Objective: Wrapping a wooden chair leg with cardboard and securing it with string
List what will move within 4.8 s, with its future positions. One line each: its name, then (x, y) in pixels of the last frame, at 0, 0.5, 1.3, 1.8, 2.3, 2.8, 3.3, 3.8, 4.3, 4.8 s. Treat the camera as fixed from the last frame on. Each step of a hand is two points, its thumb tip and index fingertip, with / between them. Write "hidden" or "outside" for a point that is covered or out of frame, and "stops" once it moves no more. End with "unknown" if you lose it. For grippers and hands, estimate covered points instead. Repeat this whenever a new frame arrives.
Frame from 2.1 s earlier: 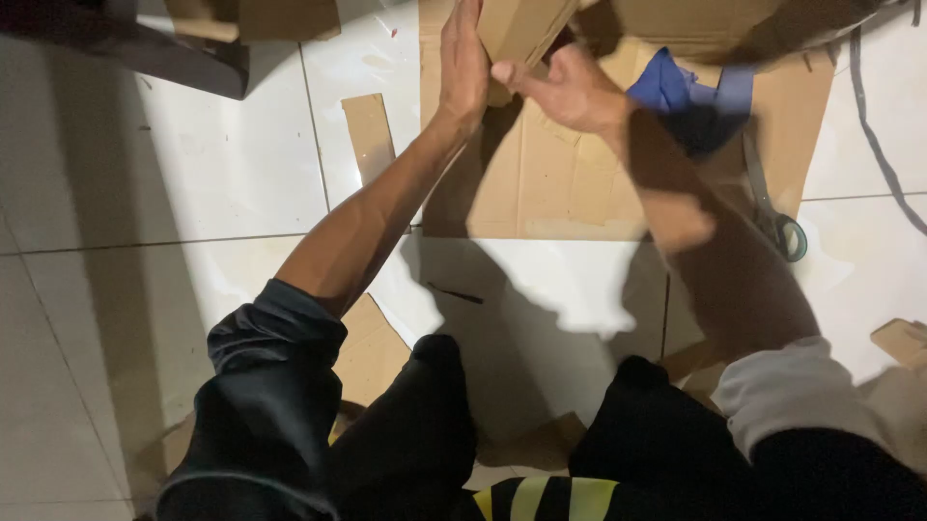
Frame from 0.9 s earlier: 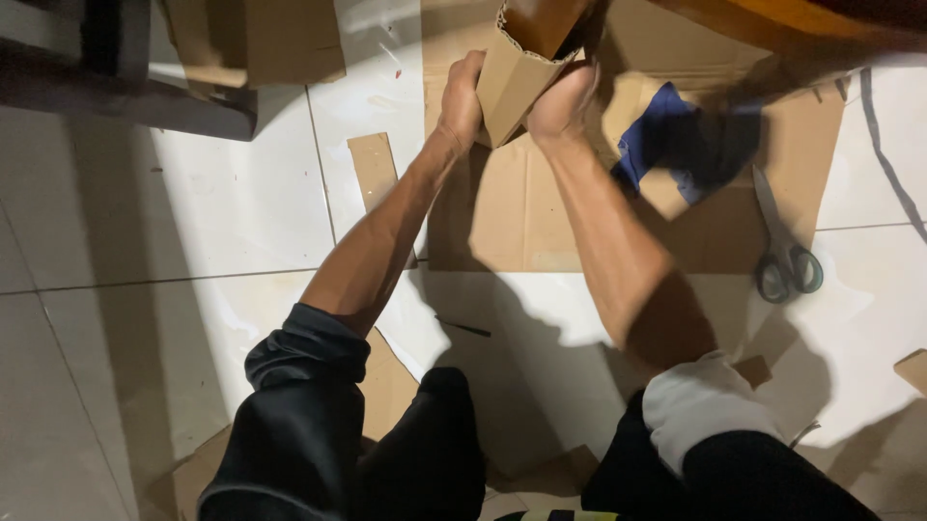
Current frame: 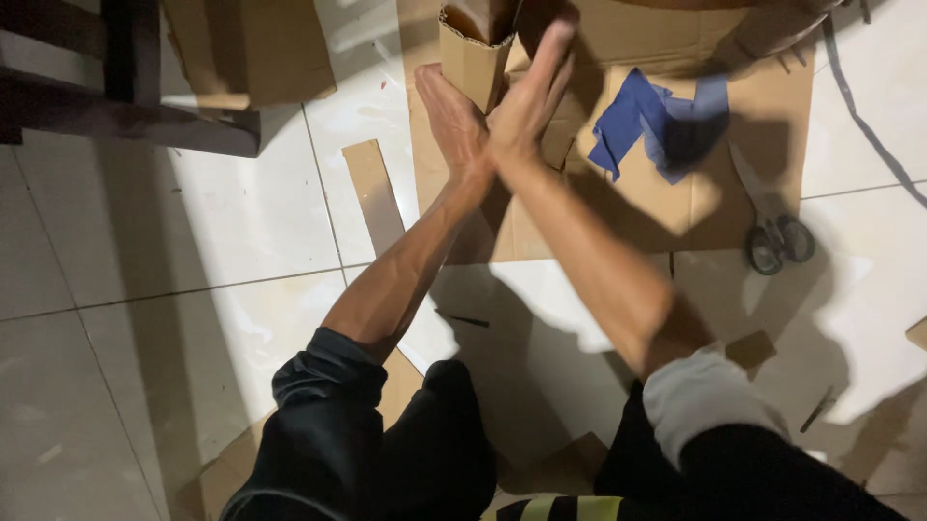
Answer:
creased cardboard wrapping piece: (472, 61) (474, 45) (454, 35) (437, 43) (450, 51) (478, 68) (517, 278) stops
dark gray plastic string: (860, 123) (860, 123) (860, 123) (860, 123) (834, 252) (779, 293) (753, 319) (671, 381) (688, 414) (707, 418)
left hand: (481, 83)/(448, 77) (448, 63)/(453, 45) (439, 60)/(419, 37) (464, 66)/(400, 39) (482, 61)/(416, 31) (519, 58)/(428, 19) (498, 224)/(522, 224) (541, 231)/(541, 234) (559, 217)/(551, 205) (566, 191)/(561, 183)
right hand: (550, 39)/(563, 28) (433, 36)/(450, 27) (457, 64)/(483, 20) (852, 113)/(891, 95) (625, 212)/(627, 209) (579, 219)/(578, 222) (590, 262)/(586, 261) (551, 239)/(550, 201) (558, 192)/(559, 198) (558, 194)/(570, 197)

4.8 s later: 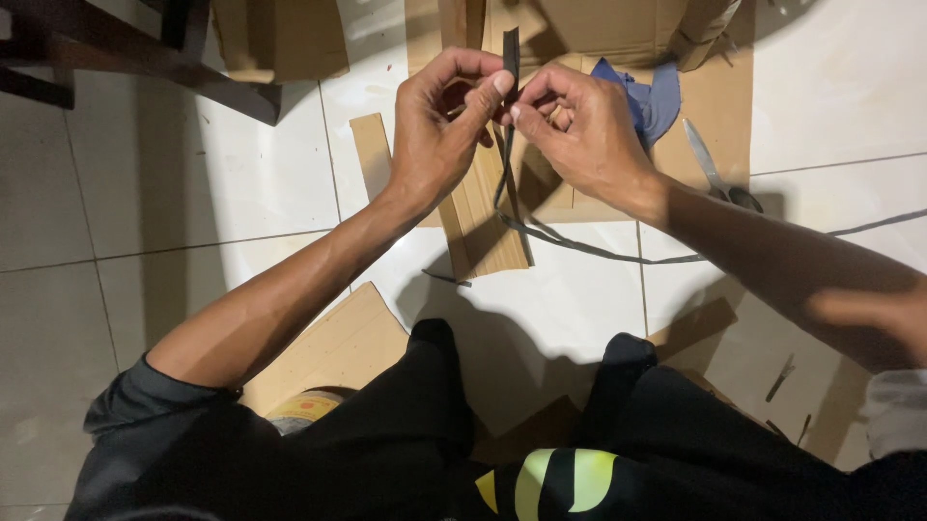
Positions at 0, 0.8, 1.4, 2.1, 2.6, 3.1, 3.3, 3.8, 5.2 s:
dark gray plastic string: (616, 256) (708, 237) (664, 246) (642, 244) (638, 254) (639, 261) (649, 261) (651, 259) (575, 122)
left hand: (508, 78)/(507, 81) (539, 100)/(526, 69) (536, 87)/(526, 71) (560, 99)/(532, 102) (563, 98)/(548, 104) (563, 94)/(542, 86) (554, 76)/(541, 51) (555, 83)/(545, 79) (216, 159)/(219, 166)
right hand: (512, 107)/(522, 110) (557, 65)/(551, 66) (562, 73)/(563, 60) (551, 97)/(572, 77) (558, 89)/(579, 85) (563, 79)/(573, 78) (561, 80)/(574, 77) (560, 77)/(577, 90) (907, 75)/(914, 78)

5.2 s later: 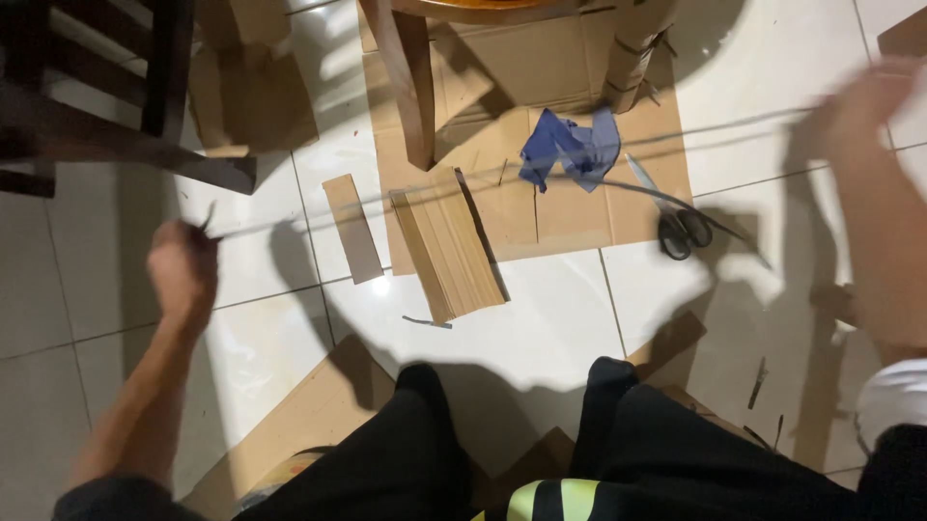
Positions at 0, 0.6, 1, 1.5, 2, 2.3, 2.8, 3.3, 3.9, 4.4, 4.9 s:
dark gray plastic string: (536, 166) (573, 284) (511, 281) (493, 245) (504, 158) (547, 177) (509, 165) (491, 175) (537, 123) (590, 106) (611, 126)
split gray string strand: hidden (335, 277) (305, 210) stops
left hand: (200, 234)/(203, 240) (244, 206)/(190, 184) (506, 316)/(494, 290) (465, 254)/(470, 266) (360, 192)/(368, 215) (445, 233)/(450, 196) (445, 110)/(481, 82) (481, 122)/(513, 125) (529, 123)/(522, 115) (600, 102)/(604, 74) (638, 119)/(619, 122)
right hand: (821, 99)/(827, 101) (847, 94)/(865, 97) (521, 293)/(523, 272) (519, 248)/(516, 246) (637, 159)/(639, 160) (588, 167)/(587, 175) (597, 194)/(586, 202) (516, 202)/(520, 178) (571, 140)/(557, 166) (628, 97)/(614, 140) (660, 97)/(674, 143)

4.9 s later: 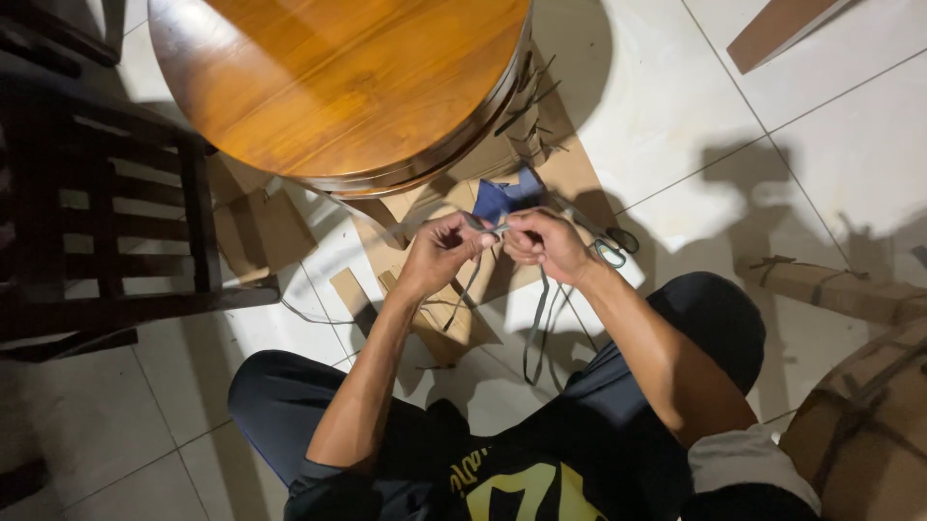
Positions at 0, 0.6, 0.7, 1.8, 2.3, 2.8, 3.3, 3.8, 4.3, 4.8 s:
creased cardboard wrapping piece: (442, 318) (442, 318) (442, 318) (442, 318) (437, 296) (461, 315) (401, 280) (380, 220) (389, 219) (388, 215)
dark gray plastic string: (497, 230) (460, 254) (439, 295) (493, 262) (535, 324) (519, 339) (471, 347) (473, 309) stops
split gray string strand: hidden hidden (515, 171) (666, 190) stops
left hand: (496, 242)/(486, 245) (463, 263)/(456, 261) (452, 268)/(446, 262) (437, 305)/(443, 301) (431, 300)/(428, 303) (452, 290)/(452, 289) (360, 267)/(381, 262) (362, 232)/(329, 207) (389, 221)/(362, 201) (401, 226)/(367, 205)
right hand: (508, 221)/(527, 246) (474, 249)/(472, 249) (491, 227)/(489, 233) (479, 245)/(472, 243) (524, 259)/(514, 259) (463, 279)/(470, 276) (410, 255)/(421, 254) (401, 210)/(420, 209) stops

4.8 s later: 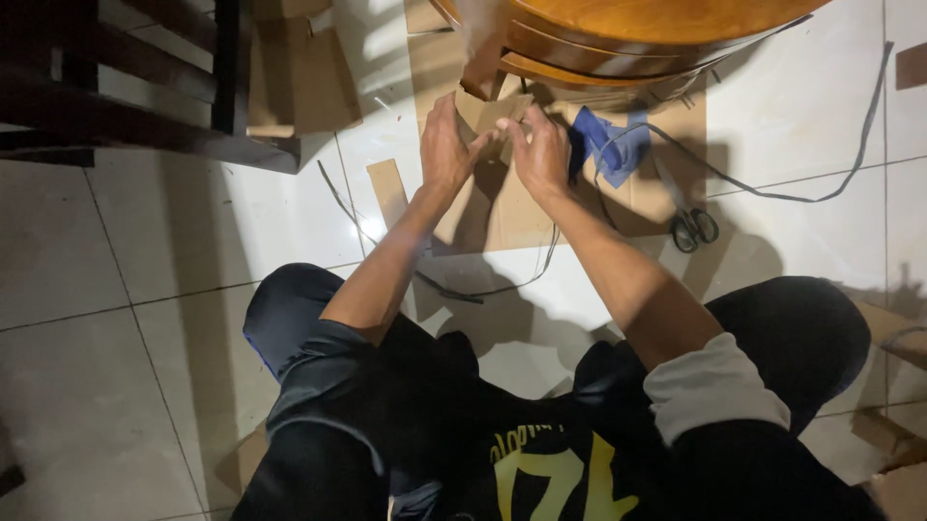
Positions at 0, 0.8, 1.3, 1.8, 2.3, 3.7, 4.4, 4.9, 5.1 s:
creased cardboard wrapping piece: (490, 116) (474, 122) (475, 116) (480, 121) (475, 120) (551, 163) (555, 161) (551, 161) (545, 159)
dark gray plastic string: (550, 253) (560, 270) (544, 281) (534, 251) (537, 233) (574, 267) (555, 291) (555, 277) (558, 273)
left hand: (492, 134)/(461, 93) (499, 141)/(465, 115) (480, 127)/(464, 119) (474, 134)/(463, 120) (485, 117)/(449, 72) (589, 151)/(574, 138) (582, 150)/(572, 144) (583, 151)/(573, 136) (572, 171)/(544, 115)
right hand: (504, 119)/(519, 124) (486, 139)/(503, 123) (468, 144)/(500, 122) (449, 126)/(482, 111) (461, 128)/(485, 132) (531, 171)/(524, 145) (523, 178)/(550, 151) (524, 158)/(532, 146) (528, 158)/(531, 153)

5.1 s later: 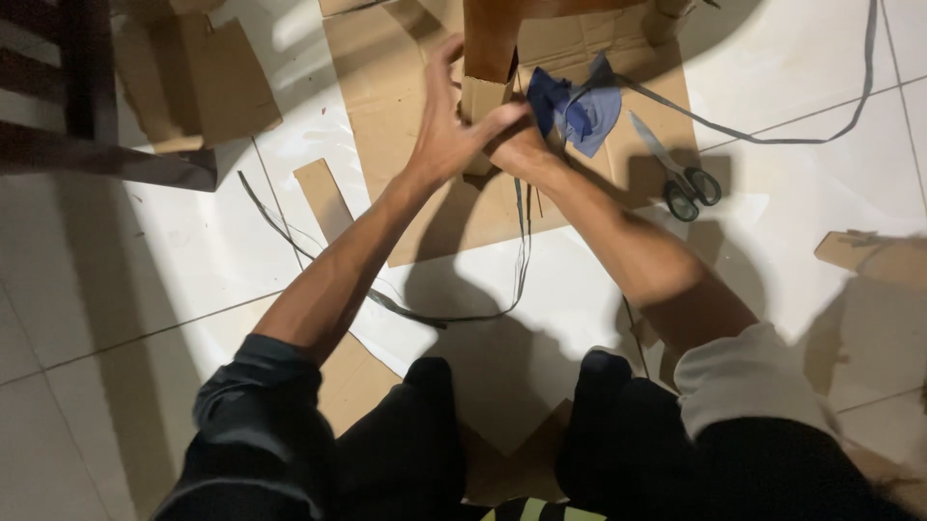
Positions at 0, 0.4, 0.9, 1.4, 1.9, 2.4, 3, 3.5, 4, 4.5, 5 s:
creased cardboard wrapping piece: (484, 113) (486, 110) (488, 114) (485, 105) (484, 95) (492, 95) (487, 93) (486, 87) (482, 94) (480, 107) (487, 107)
dark gray plastic string: (523, 253) (523, 243) (529, 245) (526, 248) (524, 254) (564, 232) (520, 286) (511, 264) (511, 261) (535, 250) (537, 251)
left hand: (505, 104)/(463, 44) (497, 148)/(467, 133) (503, 145)/(473, 134) (520, 103)/(470, 40) (515, 77)/(485, 42) (523, 78)/(494, 43) (518, 71)/(493, 42) (516, 63)/(492, 40) (519, 76)/(456, 26) (492, 140)/(461, 116) (496, 138)/(469, 120)
right hand: (462, 113)/(465, 107) (462, 129)/(461, 114) (458, 134)/(458, 109) (455, 134)/(459, 106) (492, 125)/(491, 100) (549, 110)/(536, 104) (496, 165)/(497, 148) (500, 161)/(498, 143) (493, 142)/(489, 123) (497, 142)/(489, 122) (510, 136)/(517, 149)

